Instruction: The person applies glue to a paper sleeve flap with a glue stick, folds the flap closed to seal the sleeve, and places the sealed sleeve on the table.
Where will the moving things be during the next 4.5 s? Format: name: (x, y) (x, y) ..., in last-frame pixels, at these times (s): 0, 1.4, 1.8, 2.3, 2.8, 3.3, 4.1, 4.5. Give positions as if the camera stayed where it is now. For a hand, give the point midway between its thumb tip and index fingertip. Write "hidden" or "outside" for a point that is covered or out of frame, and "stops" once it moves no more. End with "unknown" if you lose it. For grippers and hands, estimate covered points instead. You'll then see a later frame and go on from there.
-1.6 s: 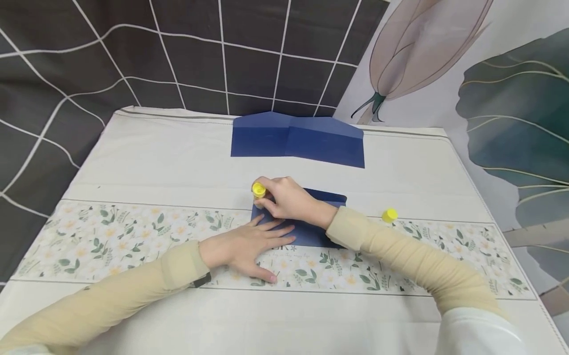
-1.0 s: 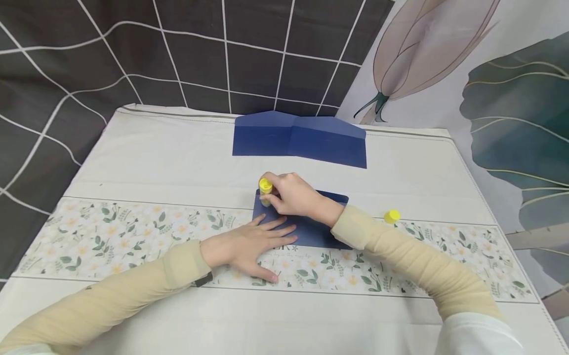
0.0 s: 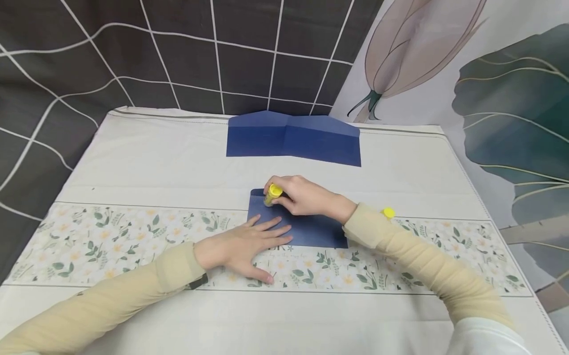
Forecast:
yellow glue stick: (272, 194) (343, 199) (330, 202) (345, 199) (351, 200) (350, 164) (317, 169) (314, 180)
right hand: (271, 198) (343, 201) (331, 202) (345, 201) (351, 199) (356, 164) (325, 169) (321, 180)

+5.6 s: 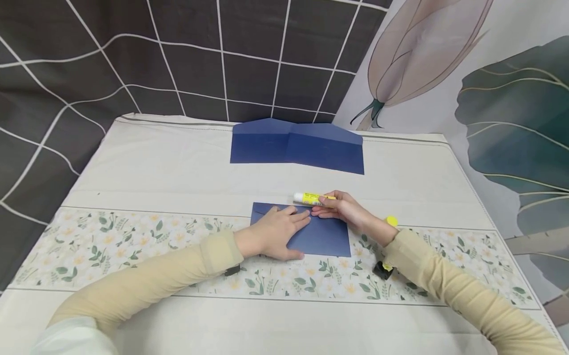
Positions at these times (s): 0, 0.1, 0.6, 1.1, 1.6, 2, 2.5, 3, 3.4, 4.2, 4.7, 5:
left hand: (312, 238) (311, 239) (312, 240) (307, 240) (289, 238) (277, 235) (269, 233) (295, 230) (302, 232) (306, 236) stops

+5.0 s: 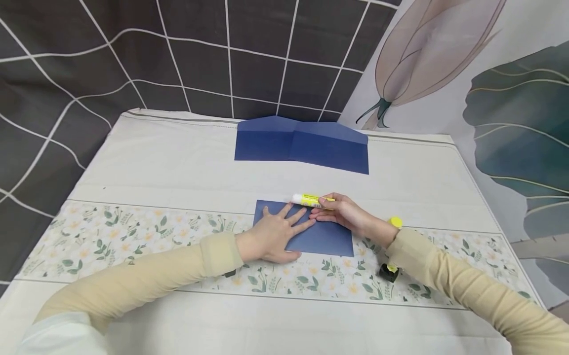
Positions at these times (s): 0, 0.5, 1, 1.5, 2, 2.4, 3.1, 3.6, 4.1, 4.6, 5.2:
yellow glue stick: (314, 200) (314, 202) (314, 203) (325, 200) (318, 200) (313, 200) (300, 196) (309, 197) (326, 197) (329, 198) (337, 198)
left hand: (313, 238) (312, 238) (295, 237) (286, 231) (307, 233) (312, 235) (313, 237) (309, 236) (282, 232) (270, 227) (265, 220)
right hand: (321, 202) (321, 203) (322, 201) (332, 200) (326, 200) (322, 200) (309, 197) (317, 198) (334, 198) (336, 197) (345, 198)

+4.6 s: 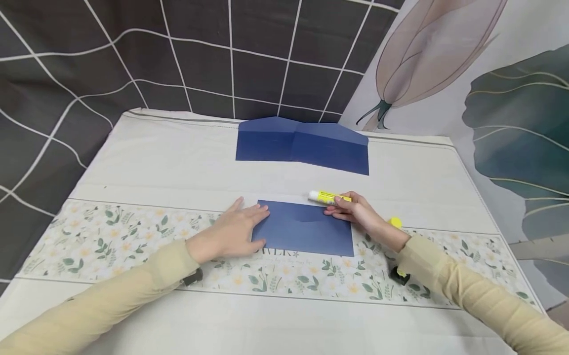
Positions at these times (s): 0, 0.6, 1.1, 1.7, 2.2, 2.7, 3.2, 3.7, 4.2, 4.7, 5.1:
yellow glue stick: (330, 198) (337, 199) (341, 190) (322, 196) (321, 198) (327, 202) (337, 203) (341, 203) (348, 203) (348, 198) (352, 193)
left hand: (271, 227) (266, 220) (287, 217) (315, 233) (323, 236) (316, 237) (302, 238) (301, 237) (296, 234) (286, 217) (278, 211)
right hand: (337, 198) (346, 198) (350, 192) (331, 196) (330, 199) (336, 202) (346, 203) (351, 203) (357, 203) (357, 199) (362, 195)

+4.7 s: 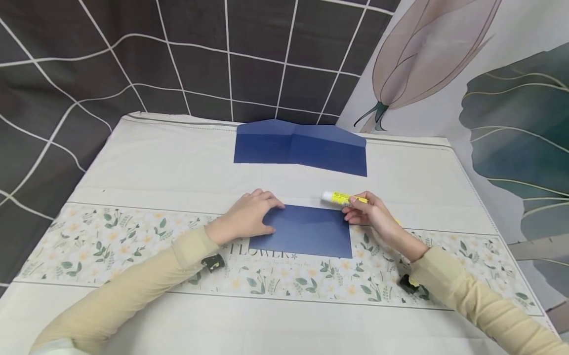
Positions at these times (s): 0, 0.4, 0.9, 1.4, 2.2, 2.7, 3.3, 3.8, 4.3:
yellow glue stick: (345, 199) (349, 195) (350, 192) (314, 203) (311, 207) (304, 209) (282, 200) (261, 198) (259, 201)
left hand: (283, 219) (276, 213) (273, 201) (267, 199) (266, 204) stops
right hand: (355, 200) (359, 197) (359, 192) (318, 203) (312, 206) (305, 211) (282, 202) (261, 200) (260, 203)

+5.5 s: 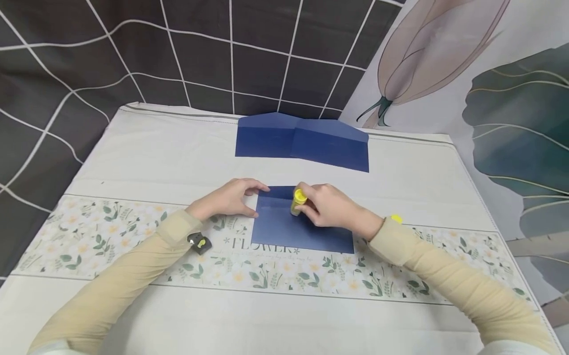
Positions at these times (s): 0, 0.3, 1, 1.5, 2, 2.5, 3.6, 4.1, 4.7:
yellow glue stick: (298, 201) (290, 202) (308, 204) (330, 204) (354, 207) (300, 193) (284, 199) (319, 202) (353, 209)
right hand: (299, 202) (292, 204) (310, 205) (332, 206) (357, 209) (301, 195) (285, 201) (320, 205) (355, 212)

